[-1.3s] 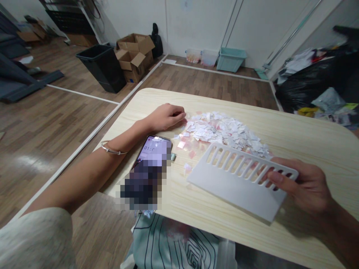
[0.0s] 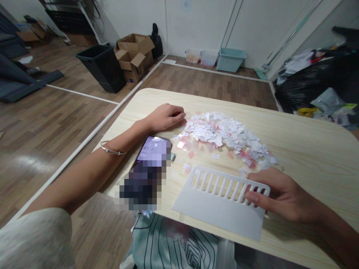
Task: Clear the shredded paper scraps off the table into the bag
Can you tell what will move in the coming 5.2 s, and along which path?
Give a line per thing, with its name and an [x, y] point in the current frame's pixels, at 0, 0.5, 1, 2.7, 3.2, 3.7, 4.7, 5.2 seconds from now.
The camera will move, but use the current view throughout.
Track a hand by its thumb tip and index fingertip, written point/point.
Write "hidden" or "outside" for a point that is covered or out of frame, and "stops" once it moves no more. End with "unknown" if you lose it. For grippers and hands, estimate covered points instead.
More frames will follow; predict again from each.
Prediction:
white slotted plastic scraper: [222, 200] [220, 202] [220, 203] [275, 169] [266, 175] [261, 183] [259, 177] [254, 183]
small bunch of white paper scraps: [197, 171] [197, 171] [197, 171] [197, 171] [197, 171] [197, 171] [198, 174] [194, 188]
right hand: [242, 190]/[252, 202] [236, 189]/[249, 202] [238, 190]/[251, 203] [290, 147]/[295, 156] [284, 152]/[292, 167] [270, 159]/[282, 165] [270, 158]/[279, 165] [264, 162]/[273, 172]

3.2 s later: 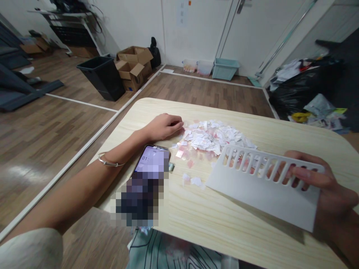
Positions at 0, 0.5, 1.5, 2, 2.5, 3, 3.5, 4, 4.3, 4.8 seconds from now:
white slotted plastic scraper: [266, 185] [261, 193] [259, 187] [254, 193] [250, 200] [250, 210] [251, 214] [250, 218] [242, 220] [243, 218]
small bunch of white paper scraps: [196, 181] [196, 181] [198, 184] [193, 200] [191, 204] stops
right hand: [281, 161]/[291, 176] [268, 169]/[280, 174] [268, 168]/[277, 174] [262, 172]/[272, 182] [259, 176]/[268, 189] [258, 184]/[269, 195] [261, 185]/[269, 197] [263, 189]/[268, 201] [257, 195]/[264, 205] [261, 195]/[263, 204]

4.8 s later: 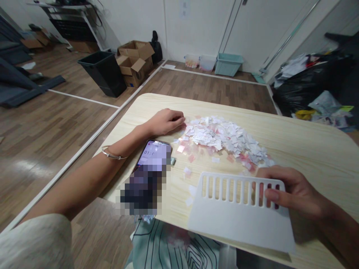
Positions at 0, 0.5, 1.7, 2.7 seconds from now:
white slotted plastic scraper: [242, 210] [241, 199] [231, 195] hidden
right hand: [261, 188]/[262, 197] [260, 180]/[262, 191] [252, 187]/[249, 187] unknown

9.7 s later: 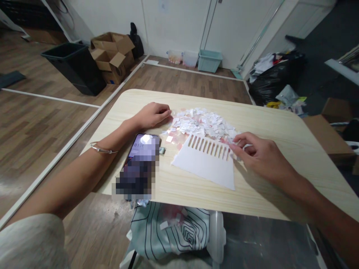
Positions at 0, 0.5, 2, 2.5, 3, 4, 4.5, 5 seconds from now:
right hand: [230, 144]/[234, 142] [198, 229]/[182, 230] [182, 217]/[175, 212] unknown

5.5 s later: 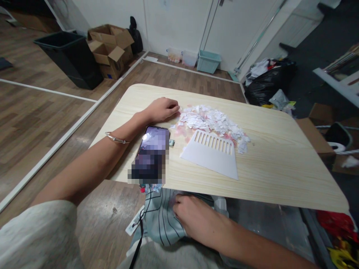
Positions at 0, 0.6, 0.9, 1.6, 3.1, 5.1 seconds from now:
right hand: [182, 214]/[177, 221] [208, 213]/[205, 222] [204, 208]/[196, 207] [204, 208]/[199, 215] [193, 215]/[182, 215] unknown

